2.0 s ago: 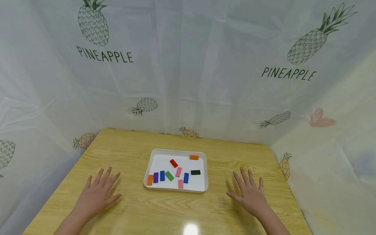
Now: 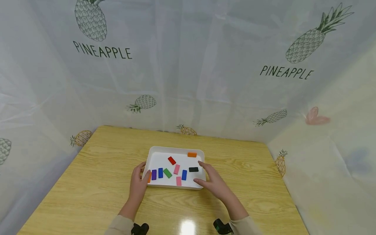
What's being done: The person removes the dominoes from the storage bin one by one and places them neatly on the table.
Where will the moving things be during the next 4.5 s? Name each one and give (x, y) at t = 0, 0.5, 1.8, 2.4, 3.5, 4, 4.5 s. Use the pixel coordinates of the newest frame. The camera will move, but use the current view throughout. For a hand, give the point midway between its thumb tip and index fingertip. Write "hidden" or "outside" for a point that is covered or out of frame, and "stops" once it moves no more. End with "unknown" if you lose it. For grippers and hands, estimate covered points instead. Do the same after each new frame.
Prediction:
pink domino: (179, 181) (179, 181) (178, 179) (178, 177) (205, 168) (217, 172) (219, 175)
left hand: (147, 169) (149, 172) (149, 172) (152, 172) (154, 176) stops
right hand: (196, 173) (184, 176) (179, 180) (178, 180) (208, 171) (220, 174) (221, 178)

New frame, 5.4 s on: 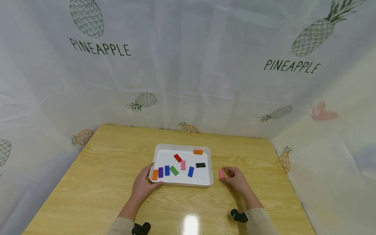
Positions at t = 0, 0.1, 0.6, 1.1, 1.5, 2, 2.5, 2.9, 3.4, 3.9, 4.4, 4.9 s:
blue domino: (191, 172) (191, 172) (191, 172) (191, 172) (190, 171) (190, 171) (190, 170) (194, 168) (207, 169) (221, 172) (227, 174) (228, 175)
right hand: (223, 175) (222, 174) (207, 169) (194, 170) (191, 173) (191, 175) (191, 173) (195, 172) (208, 173) (223, 176) (230, 178) (231, 179)

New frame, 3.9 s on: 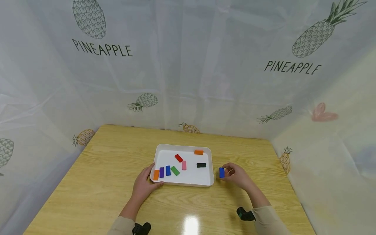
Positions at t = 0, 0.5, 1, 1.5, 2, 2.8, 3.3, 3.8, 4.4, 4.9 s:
blue domino: (222, 172) (228, 175) stops
right hand: (224, 176) (230, 179) (231, 179) (231, 179) (231, 178) (214, 172) (198, 174) (186, 175) (177, 175) (175, 174)

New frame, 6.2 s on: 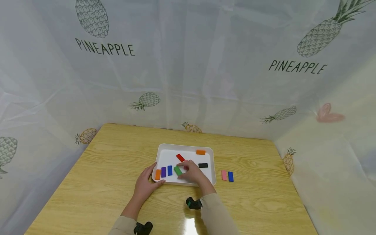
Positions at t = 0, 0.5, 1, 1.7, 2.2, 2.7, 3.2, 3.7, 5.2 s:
green domino: (178, 171) (180, 172) (190, 167) (210, 166) (225, 167) (237, 172) (238, 177) stops
right hand: (177, 174) (179, 175) (190, 170) (211, 168) (226, 169) (239, 175) (240, 180) stops

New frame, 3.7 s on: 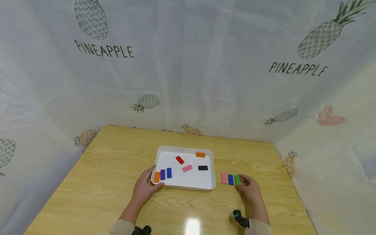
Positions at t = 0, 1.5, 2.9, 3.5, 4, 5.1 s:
right hand: (240, 183) (240, 183) (207, 170) (202, 172) (202, 173) (205, 171)

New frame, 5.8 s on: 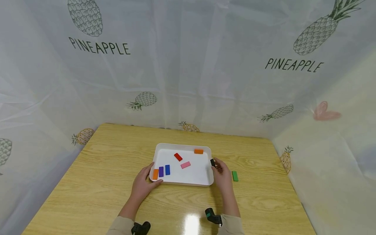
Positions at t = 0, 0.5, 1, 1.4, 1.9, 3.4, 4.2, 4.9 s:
black domino: (213, 163) (224, 165) (236, 169) (241, 172) (242, 174) stops
right hand: (215, 164) (226, 166) (240, 170) (245, 174) (245, 177) (244, 179) (242, 179) (218, 177)

